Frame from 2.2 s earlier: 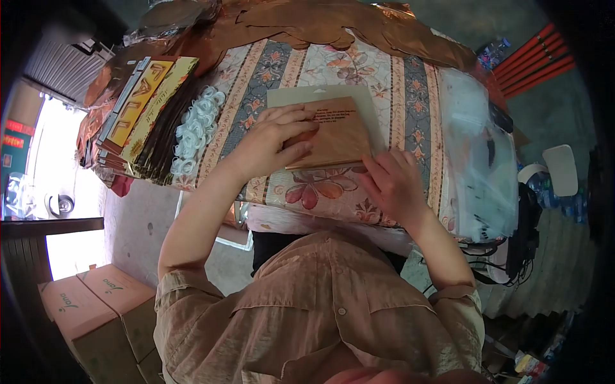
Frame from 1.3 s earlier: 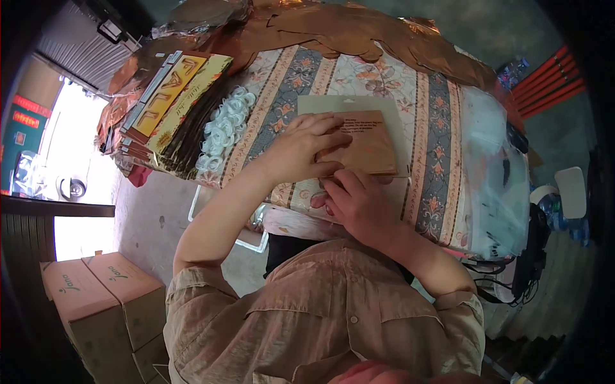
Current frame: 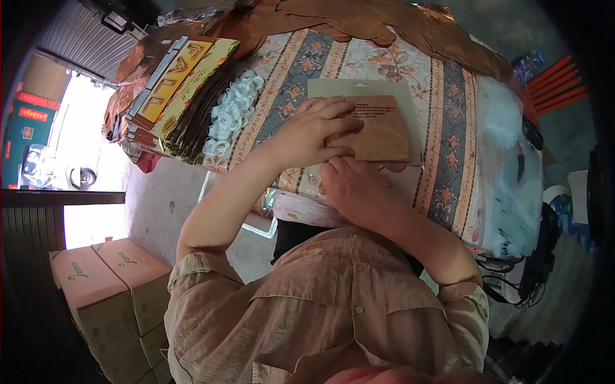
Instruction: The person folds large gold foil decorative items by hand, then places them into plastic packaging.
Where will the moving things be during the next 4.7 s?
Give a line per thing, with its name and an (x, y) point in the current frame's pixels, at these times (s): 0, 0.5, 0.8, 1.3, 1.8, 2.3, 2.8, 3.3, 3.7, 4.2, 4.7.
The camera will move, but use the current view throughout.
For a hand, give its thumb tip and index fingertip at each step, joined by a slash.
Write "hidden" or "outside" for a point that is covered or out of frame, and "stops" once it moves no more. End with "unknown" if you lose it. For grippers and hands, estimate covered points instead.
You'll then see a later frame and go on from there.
clear packet with folded gold foil and backing card: (364, 123) (364, 123) (363, 122) (368, 126) (360, 135) (357, 134) (354, 133) (349, 139) (339, 152) (356, 145) (246, 187)
left hand: (345, 151)/(359, 125) (346, 151)/(358, 125) (343, 152)/(360, 124) (341, 157)/(358, 128) (325, 205)/(330, 185) (326, 172)/(324, 166) (316, 162)/(316, 145) (298, 180)/(286, 171) (298, 205)/(295, 211) (284, 183)/(281, 173) (221, 223)/(226, 207)
right hand: (331, 185)/(331, 177) (328, 184)/(333, 174) (367, 199)/(368, 190) (486, 217)/(493, 218) (418, 215)/(422, 191) (410, 171)/(414, 168) (409, 167)/(416, 165) (409, 166)/(411, 152) (408, 163)/(407, 145) (407, 164)/(400, 148) (351, 230)/(348, 217)

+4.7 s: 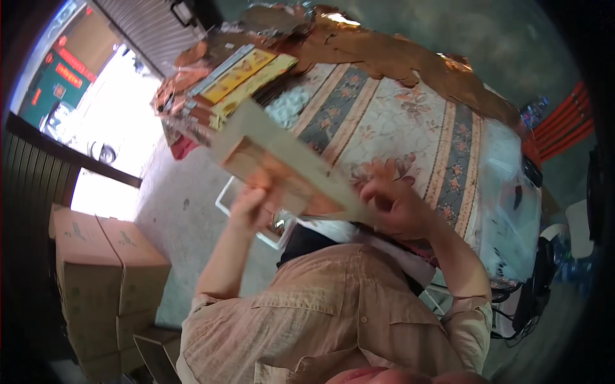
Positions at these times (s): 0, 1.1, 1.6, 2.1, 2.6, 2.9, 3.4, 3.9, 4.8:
clear packet with folded gold foil and backing card: (283, 171) (259, 199) (274, 173) hidden hidden hidden hidden hidden hidden
gold foil letter A balloon: hidden hidden hidden (297, 47) (297, 51) (303, 48) (338, 27) (355, 28) (421, 66)
left hand: (256, 192)/(263, 182) (286, 193)/(287, 194) (338, 129)/(338, 130) (346, 109)/(346, 95) (346, 109)/(346, 96) (346, 109)/(344, 96) (348, 108)/(345, 93) (337, 92)/(317, 75) (340, 68)/(346, 73)
right hand: (365, 219)/(364, 208) (367, 177)/(367, 176) (356, 84)/(353, 79) (302, 80)/(297, 75) (303, 57)/(310, 63) (314, 49)/(316, 56) outside outside (454, 88)/(435, 75)

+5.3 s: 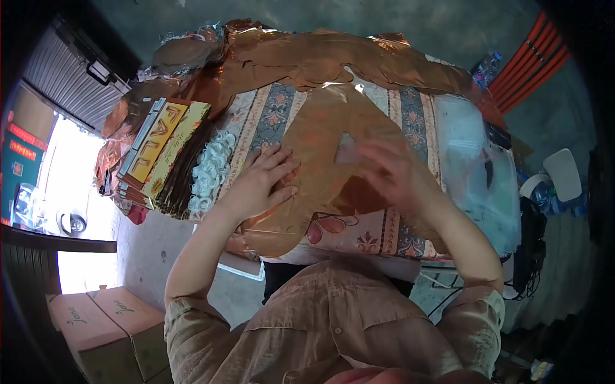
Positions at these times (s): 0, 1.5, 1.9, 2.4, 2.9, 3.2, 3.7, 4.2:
gold foil letter A balloon: (332, 168) (344, 170) stops
gold foil letter balloon: hidden (297, 66) (296, 65) (289, 70) (284, 67) (284, 64) (381, 30) (412, 10)
left hand: (292, 193)/(294, 163) (310, 150)/(313, 132) (310, 149)/(312, 132) (311, 145)/(312, 131) (312, 146)/(311, 134) (311, 148)/(311, 134) stops
right hand: (366, 180)/(356, 151) (286, 55)/(299, 53) (281, 50)/(293, 54) (255, 77)/(255, 72) (251, 72)/(272, 70) (252, 59)/(269, 63) outside outside

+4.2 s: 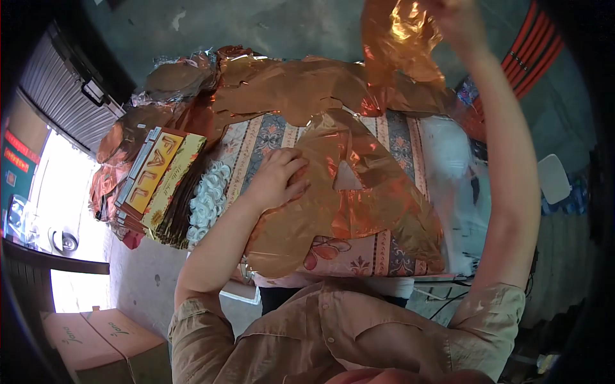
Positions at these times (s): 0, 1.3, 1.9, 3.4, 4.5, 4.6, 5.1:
gold foil letter balloon: (400, 43) (351, 187) (358, 196) (354, 200) stops
left hand: (304, 183)/(306, 162) (303, 148)/(301, 140) (312, 183)/(316, 159) (308, 186)/(315, 160) (331, 172)/(331, 163) stops
right hand: outside (370, 268)/(341, 253) (333, 230)/(338, 193) (322, 229)/(328, 195) (319, 228)/(328, 194) (320, 227)/(328, 192) (379, 111)/(386, 108)

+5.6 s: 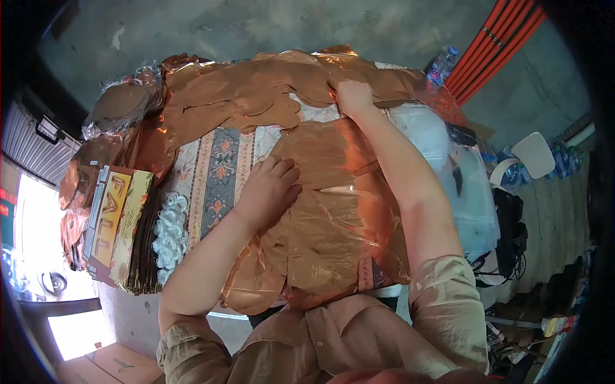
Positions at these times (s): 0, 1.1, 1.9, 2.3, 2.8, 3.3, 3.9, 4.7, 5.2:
gold foil letter balloon: (380, 86) (381, 87) (381, 86) (383, 84) (377, 85) (377, 82) (397, 77) (505, 42) (400, 227)
right hand: (341, 92)/(342, 93) (338, 92)/(349, 89) (348, 77)/(358, 80) (347, 76)/(349, 64) (339, 73)/(349, 77) (347, 89)/(350, 77) (399, 63)/(402, 60) unknown

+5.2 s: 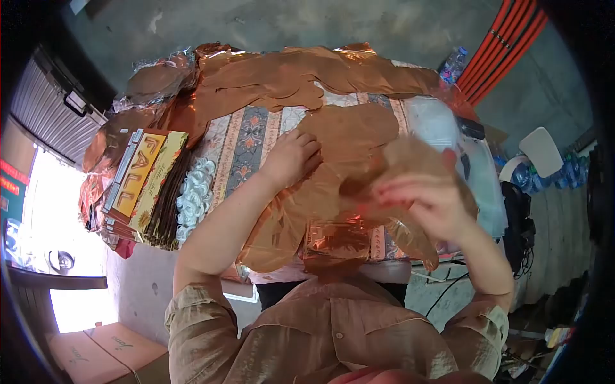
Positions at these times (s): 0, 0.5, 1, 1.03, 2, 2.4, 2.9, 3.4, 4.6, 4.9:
gold foil letter balloon: (408, 178) (385, 205) (387, 161) (392, 143) (367, 116) (359, 185) (352, 189) (350, 187) (344, 182) (344, 182)
left hand: (318, 158)/(317, 148) (317, 159)/(318, 148) (318, 159)/(318, 148) (318, 159)/(318, 148) (316, 160)/(317, 150) (314, 159)/(314, 150) (309, 160)/(312, 150) (309, 158)/(311, 150) (265, 242)/(267, 217) (263, 239)/(268, 215)
right hand: (406, 204)/(387, 195) (358, 287)/(338, 283) (414, 151)/(409, 145) (424, 128)/(417, 123) (460, 135)/(436, 115) (394, 261)/(379, 245) (365, 237)/(355, 218) (311, 219)/(314, 177) (309, 225)/(312, 177) (308, 228)/(309, 176)

